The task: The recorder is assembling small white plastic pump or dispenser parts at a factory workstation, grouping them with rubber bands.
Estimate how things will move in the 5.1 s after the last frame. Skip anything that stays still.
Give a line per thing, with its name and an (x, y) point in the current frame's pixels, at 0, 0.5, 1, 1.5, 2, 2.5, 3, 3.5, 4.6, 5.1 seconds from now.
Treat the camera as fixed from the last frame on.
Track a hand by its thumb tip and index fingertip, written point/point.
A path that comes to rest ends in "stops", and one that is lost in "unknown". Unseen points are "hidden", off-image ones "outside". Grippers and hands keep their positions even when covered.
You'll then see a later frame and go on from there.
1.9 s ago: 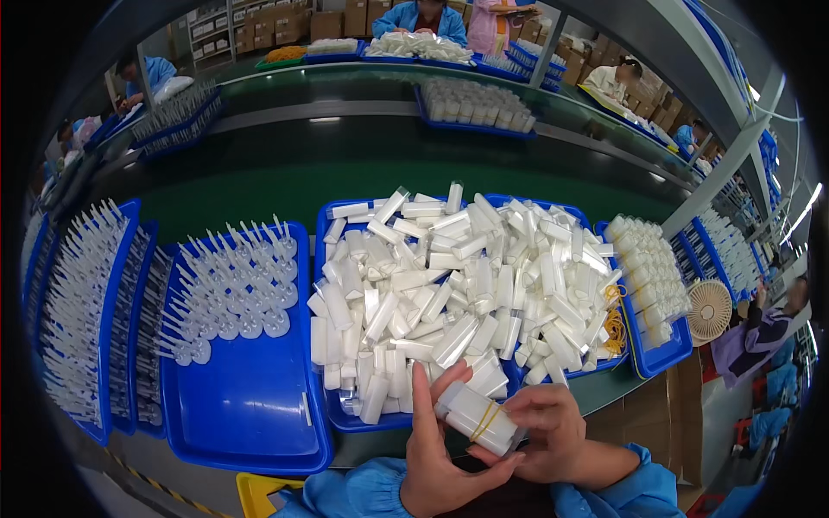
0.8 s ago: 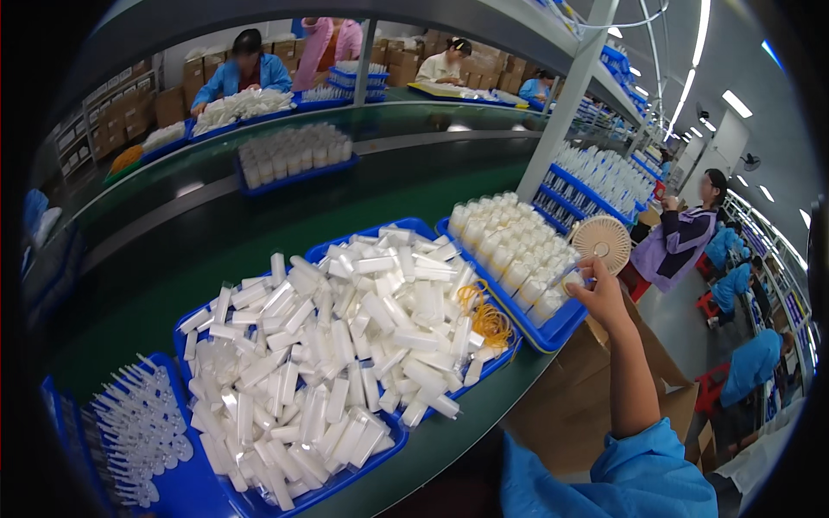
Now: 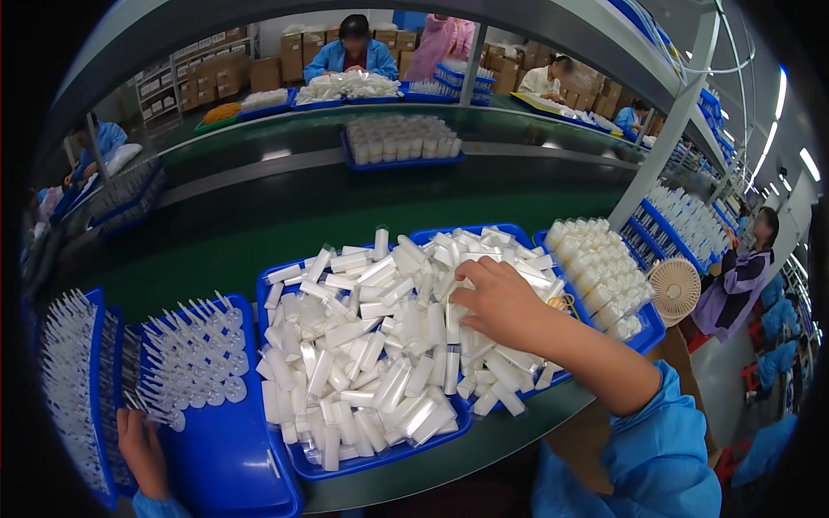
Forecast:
round plastic base with four prongs: (155, 416) (304, 481) (409, 491) (421, 500) (366, 487) (341, 473) (362, 480) (361, 484) (381, 491) (412, 510)
white wedge in clear sleeve: hidden (481, 336) (457, 416) (464, 469) (391, 455) (386, 448) (405, 451) (411, 458) (434, 471) (464, 506)
white wedge in clear sleeve: hidden hidden hidden hidden hidden (396, 397) (399, 396) (392, 402) (433, 420) (484, 468)
left hand: (145, 425)/(139, 416) (335, 492)/(316, 485) (430, 505)/(430, 499) (438, 517)/(439, 515) (388, 494)/(372, 483) (350, 470)/(342, 456) (376, 478)/(362, 467) (383, 490)/(378, 482) (397, 495)/(398, 490) outside
right hand: (470, 319)/(458, 300) (450, 352)/(467, 325) (462, 410)/(441, 375) (469, 451)/(464, 444) (409, 401)/(378, 380) (410, 376)/(393, 364) (410, 374)/(390, 358) (410, 389)/(387, 384) (457, 415)/(435, 399) (504, 463)/(480, 456)

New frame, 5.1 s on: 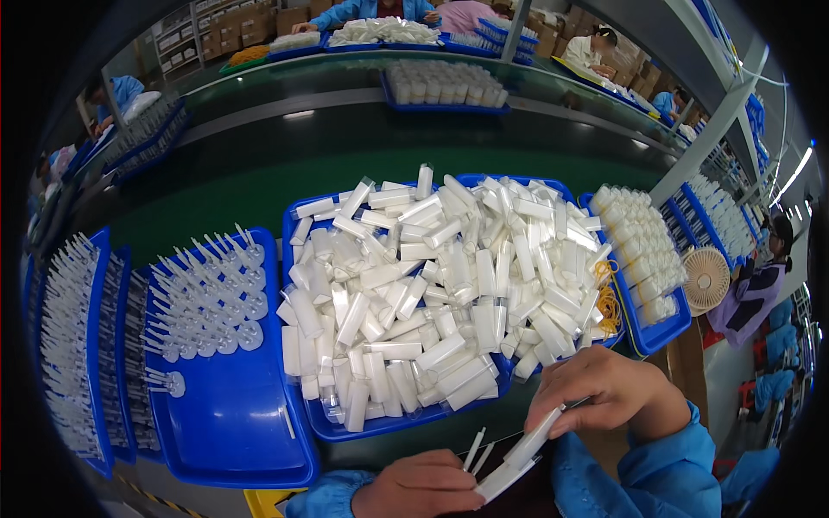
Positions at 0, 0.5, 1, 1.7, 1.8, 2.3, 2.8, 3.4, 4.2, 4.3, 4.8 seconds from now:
round plastic base with four prongs: (471, 491) (467, 505) (436, 466) (460, 470) (460, 471) (477, 480) (452, 490) (422, 464) (447, 477) (451, 479) (481, 484)
white wedge in clear sleeve: (503, 479) (491, 497) (456, 430) (490, 436) (491, 436) (501, 457) (472, 443) (435, 423) (478, 440) (483, 445) (506, 456)
white wedge in clear sleeve: (534, 439) (494, 488) (480, 463) (461, 428) (461, 430) (472, 437) (444, 443) (406, 416) (446, 428) (452, 432) (467, 436)
white wedge in clear sleeve: hidden hidden (473, 337) (492, 372) (491, 375) (511, 412) (474, 450) (430, 422) (464, 439) (470, 442) (485, 437)
white wedge in clear sleeve: hidden hidden hidden hidden hidden hidden hidden (425, 348) (474, 376) (481, 380) (519, 401)
left hand: (463, 504)/(477, 503) (470, 514)/(470, 494) (447, 475)/(433, 459) (463, 469)/(460, 467) (463, 470)/(463, 469) (472, 484)/(478, 484) (452, 486)/(434, 473) (428, 465)/(415, 457) (451, 481)/(445, 472) (455, 481)/(451, 472) (474, 489)/(476, 486)
right hand: (554, 434)/(532, 425) (515, 486)/(493, 476) (487, 341)/(464, 327) (500, 361)/(462, 330) (495, 363)/(465, 341) (511, 411)/(505, 397) (478, 454)/(458, 429) (456, 345)/(444, 334) (493, 372)/(471, 368) (503, 374)/(477, 374) (534, 390)/(510, 361)

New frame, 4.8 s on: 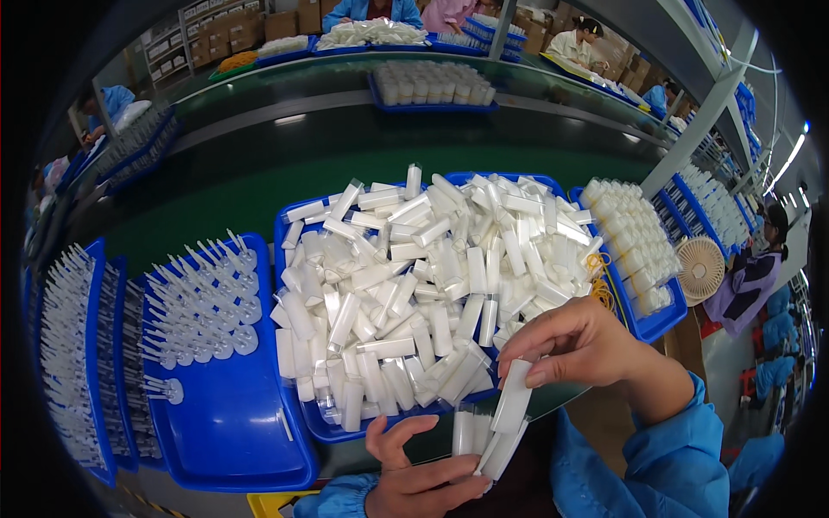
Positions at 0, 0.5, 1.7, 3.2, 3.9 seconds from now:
round plastic base with four prongs: (479, 480) (484, 490) (468, 481) (417, 453) (450, 449)
white wedge in clear sleeve: (504, 452) (508, 472) hidden hidden hidden
white wedge in clear sleeve: (513, 396) (527, 422) hidden hidden hidden
yellow rubber band: hidden hidden hidden (463, 422) (435, 472)
left hand: (473, 486)/(474, 483) (476, 494)/(485, 496) outside/(477, 410) (471, 441)/(452, 427) (463, 444)/(407, 373)
right hand: (527, 384)/(502, 356) (544, 410)/(519, 386) (528, 510)/(495, 501) (485, 418)/(487, 405) outside/(457, 495)

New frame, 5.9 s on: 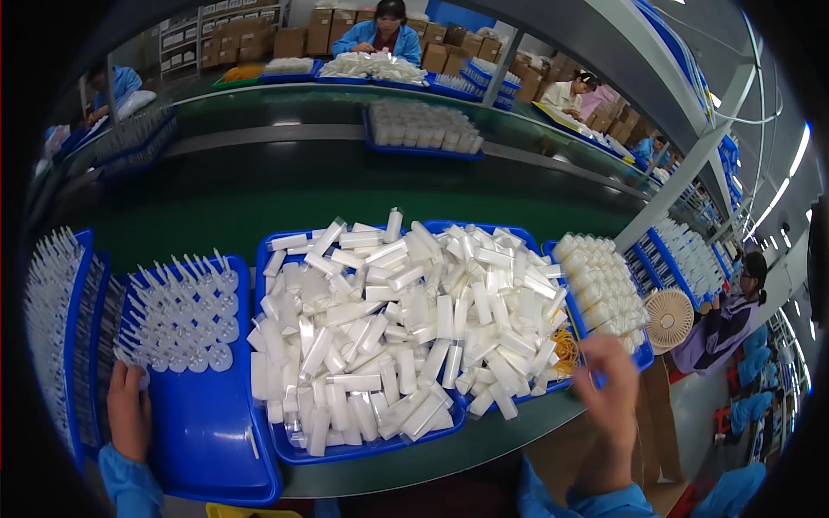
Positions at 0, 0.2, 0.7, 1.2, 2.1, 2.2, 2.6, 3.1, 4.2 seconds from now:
round plastic base with four prongs: (137, 374) (124, 379) (310, 496) (416, 498) outside outside (371, 495) (390, 498) (416, 511)
white wedge in clear sleeve: hidden hidden (423, 401) (477, 431) (479, 486) (461, 500) (391, 465) (420, 472) (439, 502)
white wedge in clear sleeve: hidden hidden hidden hidden hidden hidden hidden (413, 422) (452, 476)
left hand: (141, 393)/(139, 376) (124, 391)/(119, 380) (323, 506)/(293, 483) (415, 506)/(417, 503) outside (421, 517)/(422, 508) (382, 499)/(364, 486) (392, 504)/(390, 494) outside
right hand: (574, 373)/(582, 352) (440, 434)/(419, 409) (417, 406)/(412, 386) (470, 432)/(463, 397) (474, 498)/(475, 482) (457, 506)/(459, 493) (418, 410)/(393, 383) (422, 410)/(387, 383) (458, 482)/(451, 472)

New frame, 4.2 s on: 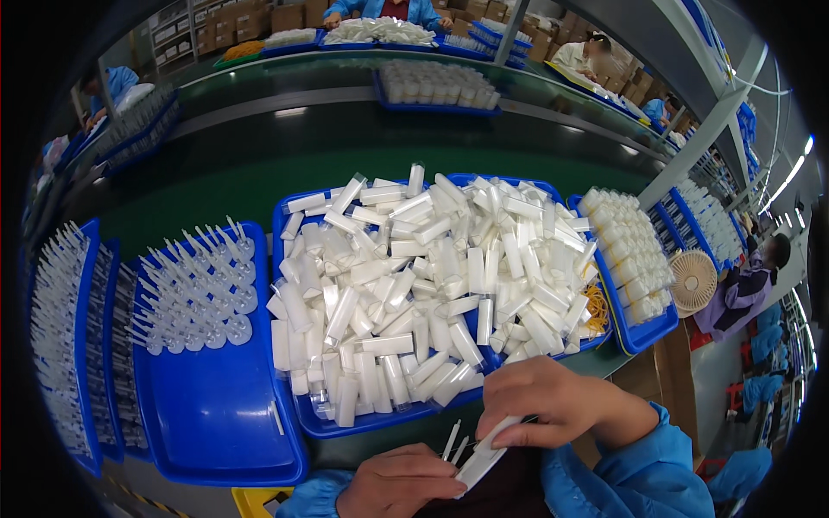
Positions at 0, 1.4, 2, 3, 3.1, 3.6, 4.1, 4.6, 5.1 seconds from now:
round plastic base with four prongs: (453, 483) (431, 471) (456, 480) (468, 478) (468, 477) (473, 475) (461, 488) (479, 489) (477, 485)
white wedge in clear sleeve: (477, 471) (457, 439) (480, 453) (498, 461) (498, 460) (506, 442) (486, 448) (509, 454) (505, 450)
white wedge in clear sleeve: (492, 443) (436, 431) (452, 445) (468, 442) (468, 441) (474, 429) (448, 437) (469, 437) (464, 433)
white wedge in clear sleeve: hidden (445, 370) (476, 408) (493, 443) (491, 442) (491, 433) (471, 440) (487, 446) (481, 446)
white wedge in clear sleeve: hidden hidden hidden (536, 389) (535, 390) (543, 404) (524, 393) (541, 392) (517, 408)
left hand: (444, 491)/(458, 491) (432, 474)/(428, 469) (449, 486)/(457, 486) (471, 483)/(453, 465) (470, 483)/(451, 462) (478, 483)/(462, 467) (472, 496)/(462, 482) (481, 498)/(484, 487) (479, 494)/(481, 482)
right hand: (499, 449)/(491, 438) (438, 370)/(409, 323) (477, 389)/(471, 388) (491, 434)/(481, 431) (490, 431)/(476, 432) (529, 417)/(528, 368) (529, 403)/(528, 385) (546, 388)/(533, 350) (519, 401)/(515, 388)

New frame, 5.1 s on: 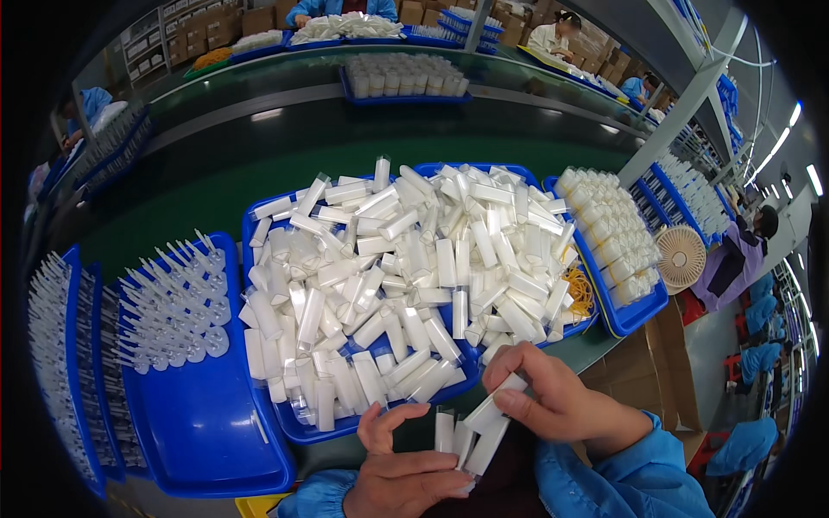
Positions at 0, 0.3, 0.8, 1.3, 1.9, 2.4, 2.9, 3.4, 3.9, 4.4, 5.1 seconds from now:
round plastic base with four prongs: (461, 483) (464, 487) (470, 499) (466, 493) (425, 480) (414, 470) (404, 491) (423, 449) (434, 454) (409, 442) (410, 445)
white wedge in clear sleeve: (444, 431) (451, 436) (461, 461) (459, 473) hidden hidden hidden hidden hidden hidden hidden
white wedge in clear sleeve: (462, 443) (469, 442) (478, 464) hidden hidden hidden hidden hidden hidden hidden hidden
white wedge in clear sleeve: (495, 404) (498, 420) (505, 454) hidden hidden hidden hidden hidden hidden hidden hidden
yellow rubber band: hidden hidden hidden hidden hidden (574, 249) (475, 457) (416, 502) (470, 436) (455, 426) (451, 426)
left hand: (464, 492)/(464, 480) (468, 497)/(471, 489) (472, 509)/(479, 499) outside/(439, 409) (467, 506)/(453, 479) (461, 485)/(442, 465) outside/(445, 502) (448, 447)/(364, 365) (454, 440)/(392, 405) (453, 452)/(382, 376) (442, 451)/(384, 381)
right hand: (496, 397)/(491, 382) (495, 412)/(494, 404) (503, 443)/(501, 437) (492, 498)/(486, 486) (583, 252)/(590, 245) (573, 236)/(580, 245) (482, 433)/(492, 443) outside (464, 463)/(424, 423) (481, 439)/(468, 387) (453, 434)/(445, 399)

